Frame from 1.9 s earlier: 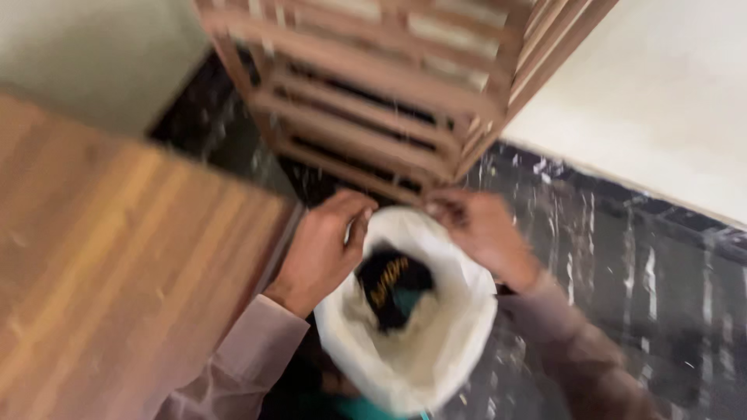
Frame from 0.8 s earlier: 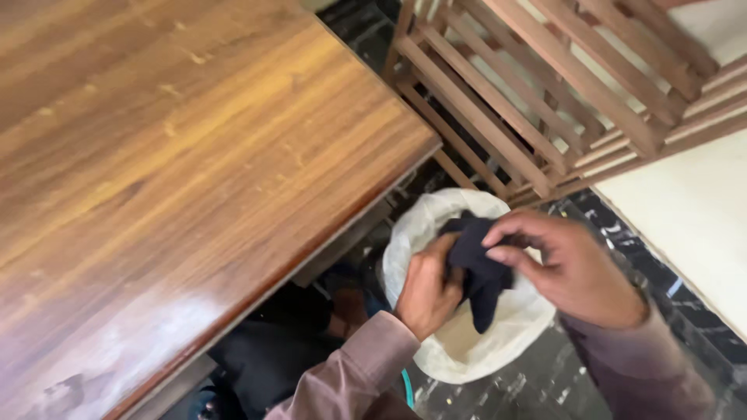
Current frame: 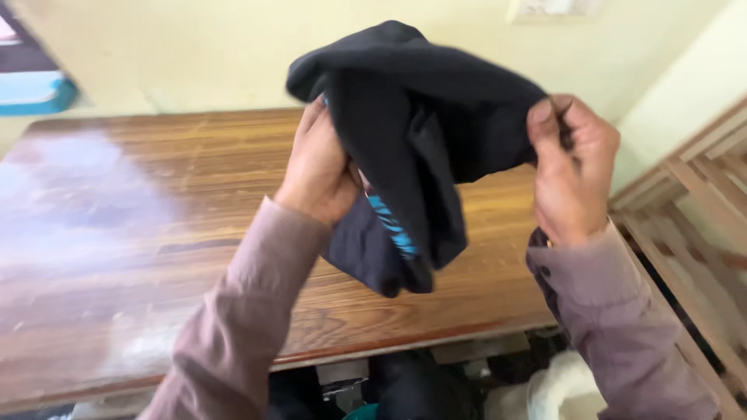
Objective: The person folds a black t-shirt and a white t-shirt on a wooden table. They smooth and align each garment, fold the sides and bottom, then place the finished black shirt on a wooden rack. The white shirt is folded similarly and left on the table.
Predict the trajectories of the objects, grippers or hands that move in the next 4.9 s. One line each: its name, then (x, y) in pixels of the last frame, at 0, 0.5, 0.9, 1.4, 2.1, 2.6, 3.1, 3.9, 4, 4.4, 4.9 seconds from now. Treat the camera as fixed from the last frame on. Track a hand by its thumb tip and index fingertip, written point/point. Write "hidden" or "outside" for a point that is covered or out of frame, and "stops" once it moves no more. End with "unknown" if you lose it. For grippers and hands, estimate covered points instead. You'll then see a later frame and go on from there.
black t-shirt: (403, 152) (326, 219) (332, 226) (303, 239) (291, 236) (339, 224) (366, 153) (365, 209) stops
left hand: (349, 95)/(365, 85) (309, 208)/(292, 201) (316, 243)/(309, 243) (210, 255)/(210, 249) (162, 208)/(153, 205) (284, 256)/(294, 226) (177, 152)/(171, 134) (266, 262)/(280, 225) (264, 262)/(276, 225) (232, 263)/(239, 247) (340, 278)/(331, 272)
right hand: (536, 107)/(523, 127) (363, 186)/(364, 170) (342, 231)/(348, 220) (308, 270)/(311, 228) (338, 244)/(349, 232) (410, 191)/(418, 192) (513, 99)/(521, 87) (388, 240)/(390, 236) (389, 252)/(394, 245) (391, 249)/(394, 244) (416, 212)/(409, 216)

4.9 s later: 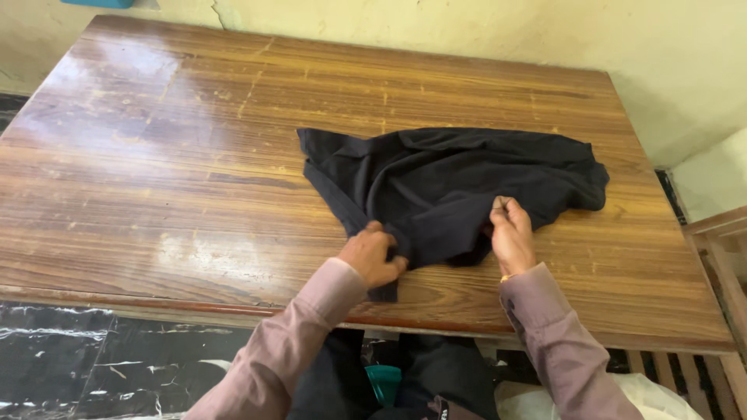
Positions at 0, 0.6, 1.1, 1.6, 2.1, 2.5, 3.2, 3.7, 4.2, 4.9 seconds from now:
black t-shirt: (444, 190) (434, 195) (413, 199) (400, 183) (403, 182) (406, 177) (416, 180) (409, 182) (419, 181) (411, 169)
left hand: (403, 257)/(392, 247) (398, 159)/(401, 153) (363, 164)/(354, 146) (410, 276)/(404, 254) (339, 190)/(338, 167) (380, 225)/(372, 230) (349, 206)/(333, 185) (318, 166)/(307, 136) (368, 251)/(345, 194) (358, 253)/(343, 180)
right hand: (495, 200)/(486, 203) (451, 201)/(459, 184) (454, 212)/(446, 177) (441, 145)/(431, 118) (433, 251)/(429, 214) (476, 191)/(459, 174) (422, 263)/(417, 206) (378, 253)/(377, 237) (396, 222)/(400, 219) (392, 216)/(403, 173)

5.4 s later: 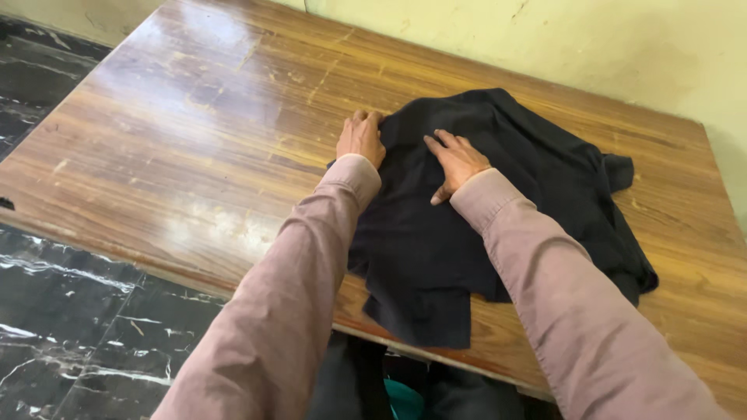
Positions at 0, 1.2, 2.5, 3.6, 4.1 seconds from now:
black t-shirt: (479, 210) (473, 209) (470, 204) (458, 243) (450, 247)
left hand: (379, 133)/(381, 118) (394, 140)/(381, 137) (382, 63)/(381, 52) (381, 268)/(365, 224) (366, 116)/(348, 109)
right hand: (438, 202)/(428, 135) (431, 204)/(447, 140) (428, 209)/(456, 146) (436, 284)/(470, 247) (423, 122)/(424, 102)

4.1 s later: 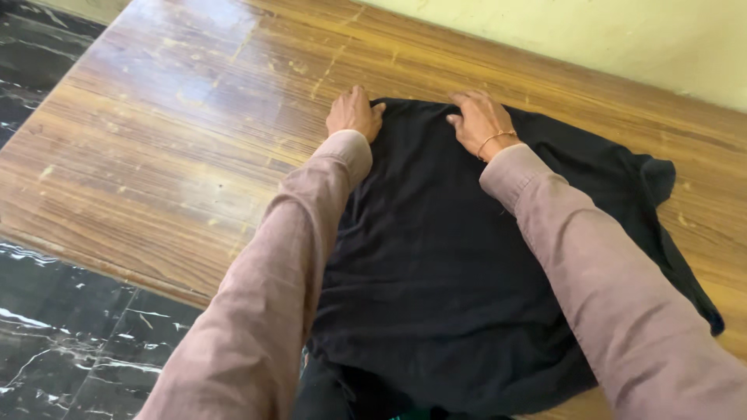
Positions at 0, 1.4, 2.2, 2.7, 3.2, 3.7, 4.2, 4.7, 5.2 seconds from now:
black t-shirt: (473, 257) (470, 251) (470, 234) (464, 232) (475, 199) (476, 197) (492, 192) (496, 201) (507, 173)
left hand: (382, 107)/(363, 98) (402, 116)/(435, 91) (424, 139)/(416, 105) (390, 122)/(388, 84) (459, 105)/(446, 59) (470, 142)/(474, 98) (503, 257)/(494, 207) (448, 232)/(438, 193) (455, 192)/(442, 147)
right hand: (448, 116)/(450, 92) (449, 72)/(467, 103) (448, 128)/(461, 99) (535, 137)/(533, 132) (552, 126)/(576, 102) (539, 123)/(557, 90) (511, 255)/(535, 216) (504, 250)/(525, 208) (482, 188)/(508, 150)

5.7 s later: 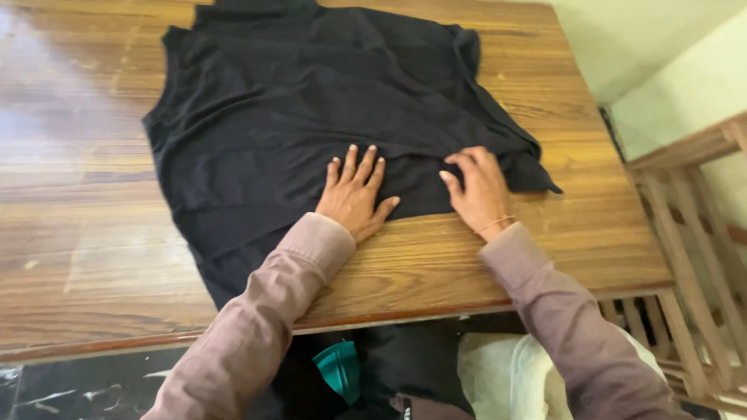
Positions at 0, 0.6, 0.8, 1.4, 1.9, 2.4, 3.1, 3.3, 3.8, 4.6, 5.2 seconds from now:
black t-shirt: (338, 123) (357, 134) (352, 140) (350, 140) (372, 127) (385, 140) (409, 133) (416, 141) (393, 153) (381, 155) (371, 131)
left hand: (392, 199)/(378, 161) (409, 223)/(396, 201) (457, 160)/(455, 160) (498, 64)/(489, 57) (532, 68)/(534, 59) (501, 30)/(502, 28) (476, 80)/(478, 70) (419, 135)/(409, 108) (369, 193)/(349, 153) (257, 202)/(228, 166) (248, 156)/(215, 115)
right hand: (443, 172)/(450, 159) (527, 183)/(532, 183) (513, 158)/(507, 149) (504, 177)/(515, 150) (527, 172)/(566, 150) (506, 162)/(535, 130) (502, 160)/(540, 126) (501, 162)/(541, 127) (499, 174)/(538, 139) (323, 195)/(329, 150) (318, 143)/(326, 106)

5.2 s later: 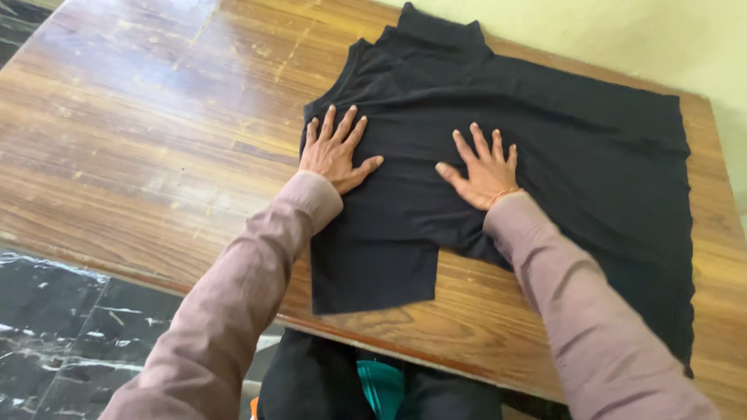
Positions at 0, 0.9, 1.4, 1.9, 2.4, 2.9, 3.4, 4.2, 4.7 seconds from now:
black t-shirt: (502, 169) (511, 161) (518, 178) (510, 182) (512, 193) (517, 183) (523, 182) (516, 186) (520, 192)
left hand: (382, 160)/(363, 116) (435, 193)/(427, 146) (339, 295)/(347, 252) (318, 271)/(326, 261) (318, 239)/(322, 231) (327, 203)/(326, 203) (344, 224)/(333, 192) (338, 203)/(324, 199) (363, 246)/(373, 212)
right hand: (443, 165)/(459, 132) (554, 195)/(578, 165) (420, 286)/(413, 260) (419, 294)/(419, 280) (421, 290)/(412, 270) (419, 228)/(435, 225) (429, 229)/(436, 232) (430, 230)/(447, 235) (391, 267)/(398, 219)

